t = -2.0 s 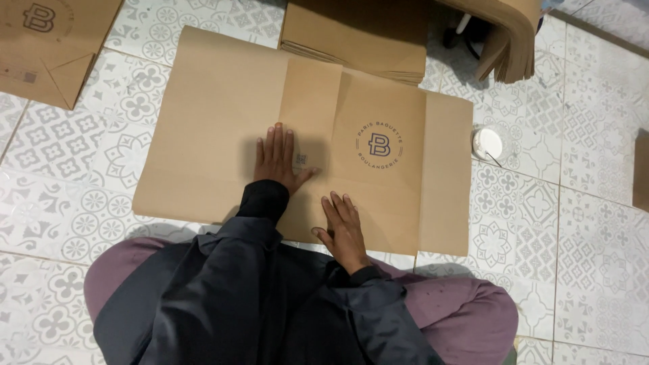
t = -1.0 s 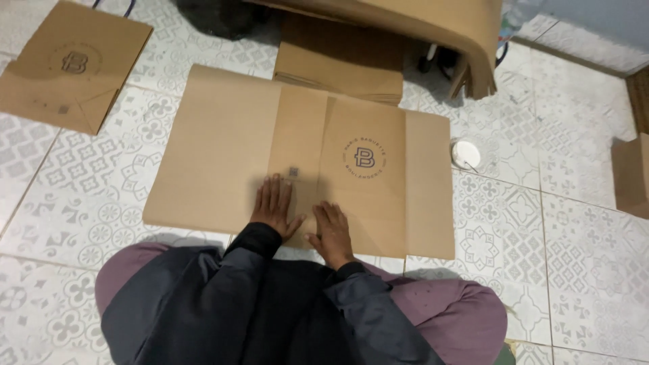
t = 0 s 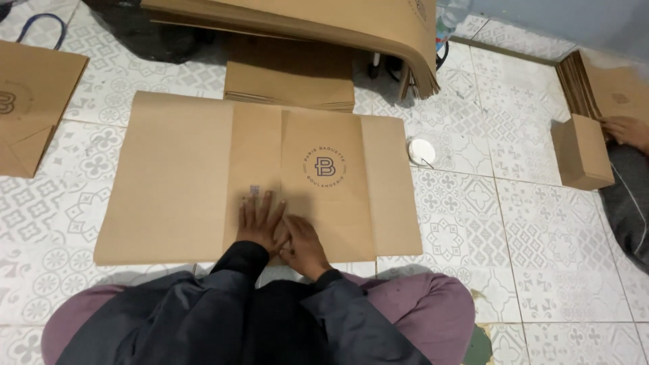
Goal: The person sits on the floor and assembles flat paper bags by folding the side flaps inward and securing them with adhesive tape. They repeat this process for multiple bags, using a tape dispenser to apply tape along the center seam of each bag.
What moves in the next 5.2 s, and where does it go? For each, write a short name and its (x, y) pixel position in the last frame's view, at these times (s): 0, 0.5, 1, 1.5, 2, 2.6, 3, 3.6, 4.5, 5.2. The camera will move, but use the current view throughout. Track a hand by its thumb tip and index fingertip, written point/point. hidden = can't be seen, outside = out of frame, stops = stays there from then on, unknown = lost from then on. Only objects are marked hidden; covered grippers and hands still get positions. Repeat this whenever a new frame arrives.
brown paper bag sheet with logo: (299, 182) (299, 182) (299, 182) (299, 182) (299, 182) (299, 182) (299, 182) (299, 182) (280, 182) (272, 185)
left hand: (287, 232)/(284, 203) (289, 230)/(282, 200) (291, 231)/(281, 198) (291, 232)/(283, 200) (294, 229)/(289, 195) (298, 228)/(294, 194) (297, 228)/(293, 194) (293, 227)/(290, 196) (178, 229)/(170, 201) (237, 238)/(236, 204)
right hand: (284, 248)/(289, 217) (342, 176)/(353, 164) (360, 212)/(360, 197) (370, 264)/(368, 256) (429, 161)/(434, 166) (434, 161)/(432, 156) (435, 158)/(431, 162) (438, 160)/(435, 166) (442, 161)/(435, 161) (435, 162)/(435, 168)

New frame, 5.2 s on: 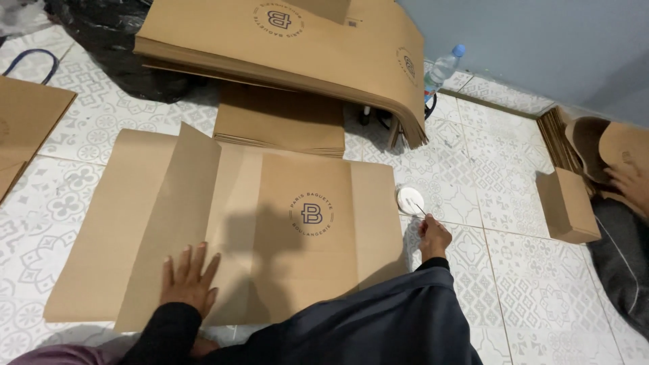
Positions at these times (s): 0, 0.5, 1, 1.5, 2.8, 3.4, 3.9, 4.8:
thin glue brush: (421, 211) (353, 168) (264, 155) (263, 158) (262, 169) (263, 154) (263, 165) (261, 188)
left hand: (215, 291)/(217, 255) (248, 283)/(246, 248) (247, 286)/(249, 253) stops
right hand: (427, 214)/(428, 220) (362, 174)/(366, 171) (279, 153)/(276, 154) (278, 156)/(273, 157) (276, 167)/(270, 168) (276, 150)/(273, 152) (276, 163)/(270, 164) (275, 182)/(268, 184)

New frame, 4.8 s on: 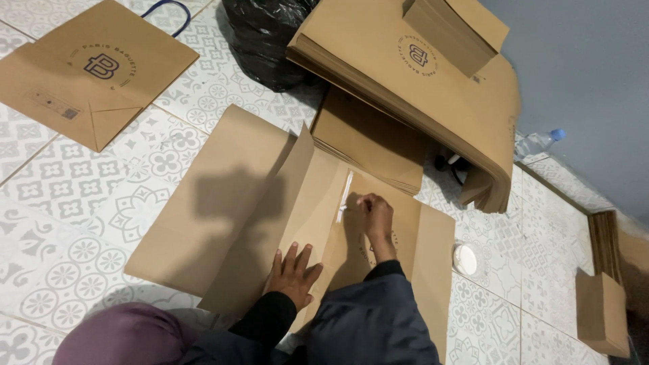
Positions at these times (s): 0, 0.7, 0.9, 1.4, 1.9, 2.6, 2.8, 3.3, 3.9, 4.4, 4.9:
thin glue brush: (352, 206) (346, 226) (341, 245) (341, 232) (337, 240) (329, 263) (343, 251) (346, 234) (344, 249) (334, 261) (331, 266)
right hand: (364, 204)/(357, 203) (354, 237)/(349, 234) (349, 256)/(347, 251) (349, 243)/(348, 241) (341, 251)/(341, 250) (335, 274)/(332, 275) (349, 267)/(345, 266) (356, 246)/(354, 240) (356, 263)/(353, 257) (338, 270)/(337, 268) (334, 276)/(332, 276)

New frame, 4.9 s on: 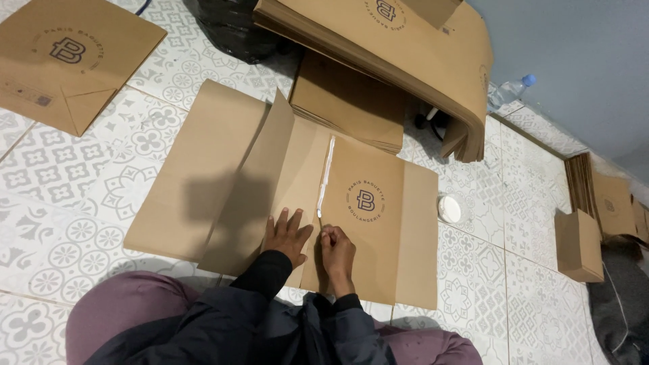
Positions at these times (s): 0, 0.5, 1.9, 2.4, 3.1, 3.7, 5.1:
thin glue brush: (321, 223) (320, 232) (331, 217) (322, 237) (323, 232) (316, 242) (312, 269)
left hand: (305, 257)/(309, 227) (304, 258)/(307, 225) (303, 270)/(307, 227) (302, 271)/(307, 228) (303, 270)/(307, 227) (302, 268)/(307, 227) (297, 278)/(312, 227)
right hand: (326, 231)/(323, 231) (325, 242)/(323, 242) (344, 230)/(340, 225) (331, 247)/(328, 242) (331, 243)/(330, 237) (319, 256)/(321, 253) (313, 284)/(314, 285)

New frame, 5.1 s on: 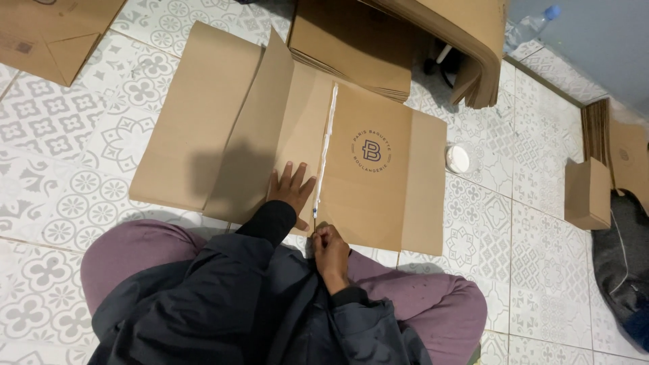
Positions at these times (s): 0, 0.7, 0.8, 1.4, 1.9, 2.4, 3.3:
thin glue brush: (315, 220) (314, 226) (315, 227) (314, 232) (314, 234) stops
right hand: (317, 235)/(318, 235) (317, 241)/(315, 240) (318, 241)/(315, 239) (318, 246)/(312, 245) (320, 249)/(314, 249) (320, 248)/(314, 248) (322, 247)/(318, 252)

